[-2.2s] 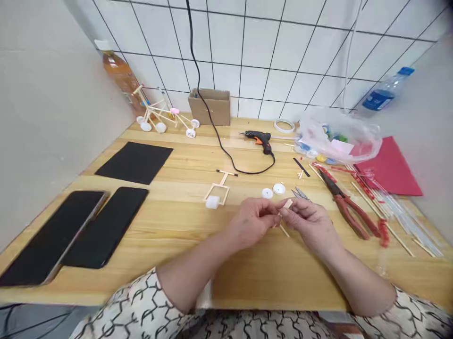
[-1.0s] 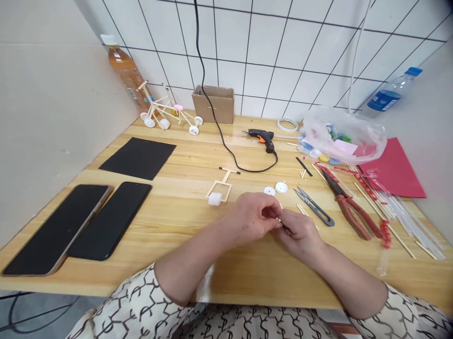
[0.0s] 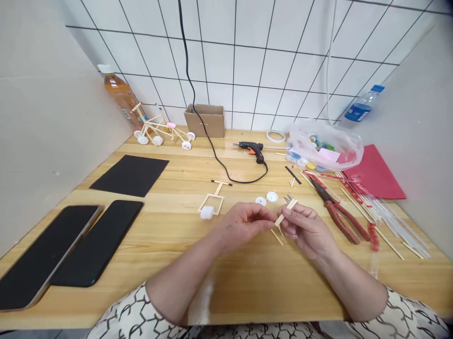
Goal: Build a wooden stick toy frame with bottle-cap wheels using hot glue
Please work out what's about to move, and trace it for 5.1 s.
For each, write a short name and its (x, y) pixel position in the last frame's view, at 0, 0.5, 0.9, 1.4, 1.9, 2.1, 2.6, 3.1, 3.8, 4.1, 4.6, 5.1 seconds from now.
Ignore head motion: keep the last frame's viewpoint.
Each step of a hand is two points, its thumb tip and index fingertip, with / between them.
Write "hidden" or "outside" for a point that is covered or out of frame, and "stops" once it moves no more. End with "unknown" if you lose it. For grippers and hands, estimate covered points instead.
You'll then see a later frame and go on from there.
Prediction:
short wooden stick: (285, 212) (285, 214) (287, 214) (286, 214) (284, 219) (284, 220) (282, 220) (267, 220) (255, 216) (266, 222) (274, 220) (274, 224)
left hand: (276, 225)/(277, 224) (276, 226)/(279, 231) (275, 225)/(276, 231) (279, 225)/(276, 234) (280, 230)/(271, 237) (282, 230)/(273, 236) (282, 232)/(282, 229) (259, 227)/(256, 232) (250, 218)/(250, 219) (264, 222)/(266, 224) (277, 225)/(275, 220) (275, 233)/(278, 237)
right hand: (283, 210)/(280, 215) (282, 212)/(280, 218) (283, 214)/(280, 219) (280, 217)/(274, 220) (289, 213)/(283, 216) (289, 213)/(284, 218) (290, 207)/(283, 213) (273, 218)/(287, 230) (268, 223)/(272, 233) (265, 225)/(265, 233) (274, 222)/(272, 226) (273, 227)/(269, 227)

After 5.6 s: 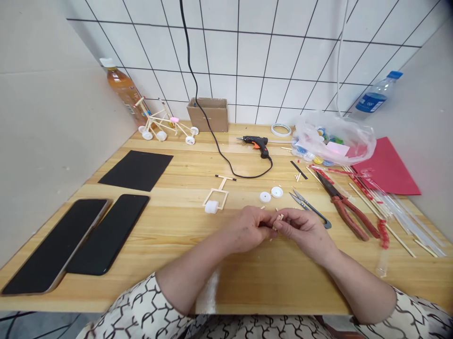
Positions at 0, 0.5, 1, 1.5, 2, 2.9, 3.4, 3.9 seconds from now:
short wooden stick: (277, 219) (274, 222) (282, 215) (289, 213) (286, 212) (278, 226) (277, 236) (274, 242)
left hand: (278, 234)/(280, 240) (270, 222)/(273, 223) (273, 228)/(279, 230) (283, 223)/(281, 231) (283, 223)/(279, 229) (279, 231)/(272, 236) (276, 243)/(272, 248) (269, 251)/(263, 257)
right hand: (273, 222)/(273, 230) (274, 223)/(267, 224) (280, 214)/(279, 220) (292, 203)/(291, 211) (281, 213)/(281, 219) (285, 213)/(285, 218) (278, 224)/(280, 228) (280, 235)/(279, 242)

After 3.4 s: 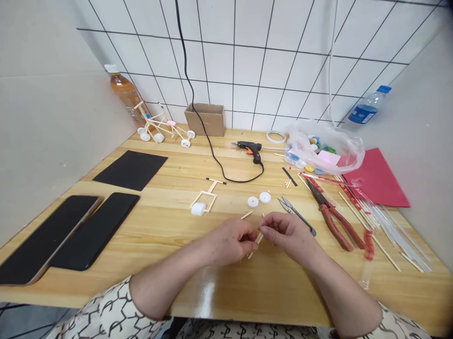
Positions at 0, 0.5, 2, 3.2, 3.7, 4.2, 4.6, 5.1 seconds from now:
short wooden stick: (257, 241) (255, 247) (256, 244) (258, 243) (259, 242) (259, 238) (252, 230) (214, 201)
left hand: (256, 248)/(252, 253) (249, 256)/(242, 262) (249, 255)/(247, 253) (238, 257)/(242, 256) (240, 257)/(242, 254) (241, 253)/(244, 250) (242, 240)/(244, 241) (211, 202)/(210, 201)
right hand: (258, 229)/(261, 233) (262, 241)/(260, 247) (263, 237)/(260, 246) (286, 218)/(290, 224) (289, 223)/(290, 231) (280, 217)/(284, 222) (255, 226)/(253, 231) (227, 201)/(224, 208)

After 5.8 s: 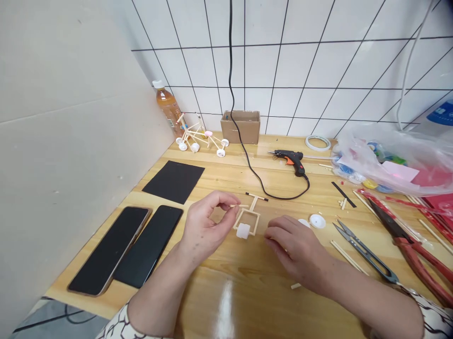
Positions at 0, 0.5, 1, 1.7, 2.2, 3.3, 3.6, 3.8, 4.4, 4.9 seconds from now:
wooden stick frame with white wheel: (248, 217) (248, 217) (248, 217) (248, 217) (248, 217) (248, 217) (255, 217) (255, 217) (256, 216) (269, 208)
short wooden stick: (239, 205) (244, 210) (243, 210) (243, 209) (241, 209) (234, 205) (237, 204) (235, 204) (224, 203) (239, 218)
left hand: (237, 208)/(238, 208) (244, 211)/(246, 211) (244, 211)/(248, 211) (244, 210)/(247, 211) (243, 209)/(247, 210) (236, 205)/(238, 207) (235, 204)/(236, 205) (234, 204)/(234, 206) (236, 203)/(237, 207) (260, 224)/(260, 224)
right hand: (272, 237)/(265, 242) (274, 234)/(268, 242) (288, 214)/(284, 221) (303, 161)/(308, 164) (292, 170)/(300, 172) (258, 231)/(256, 236) (271, 233)/(265, 235) (267, 223)/(275, 232) (261, 215)/(272, 227) (280, 215)/(281, 220)

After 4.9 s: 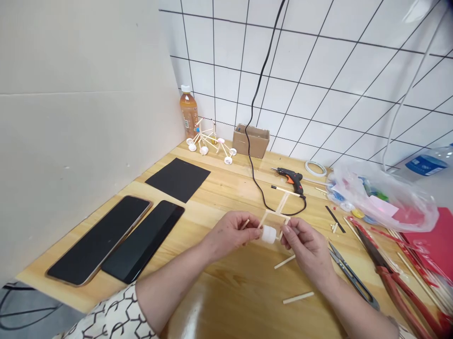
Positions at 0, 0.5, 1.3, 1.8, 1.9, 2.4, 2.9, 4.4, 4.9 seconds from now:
left hand: (265, 232)/(263, 233) (264, 233)/(260, 235) (271, 238)/(264, 239) (270, 237)/(263, 239) (270, 237)/(263, 239) (269, 238)/(263, 242) (270, 230)/(266, 235) (261, 226)/(256, 233) (263, 228)/(256, 235)
right hand: (283, 227)/(282, 232) (269, 239)/(265, 229) (265, 242)/(262, 233) (263, 243)/(261, 234) (262, 243)/(261, 235) (261, 245)/(258, 237) (264, 239)/(262, 232) (276, 227)/(278, 235) (278, 226)/(278, 234)

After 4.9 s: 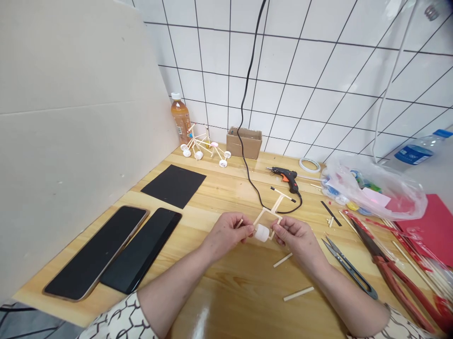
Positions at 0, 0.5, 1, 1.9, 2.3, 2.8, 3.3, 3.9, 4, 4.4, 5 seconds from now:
wooden stick frame with white wheel: (269, 217) (268, 217) (269, 218) (268, 219) (267, 218) (264, 226) (259, 231) stops
left hand: (258, 228)/(252, 235) (258, 228)/(252, 234) (258, 228)/(252, 234) (257, 227)/(250, 232) (258, 226)/(250, 232) (258, 222)/(255, 225) (259, 223)/(251, 228) (258, 224)/(253, 231) stops
right hand: (273, 224)/(274, 232) (273, 225)/(273, 232) (272, 228)/(271, 233) (269, 231)/(272, 239) (269, 229)/(273, 237) (269, 235)/(270, 243) (266, 240)/(264, 248) (267, 229)/(270, 240) (267, 229)/(270, 240) (269, 226)/(269, 240) (263, 232)/(269, 241)

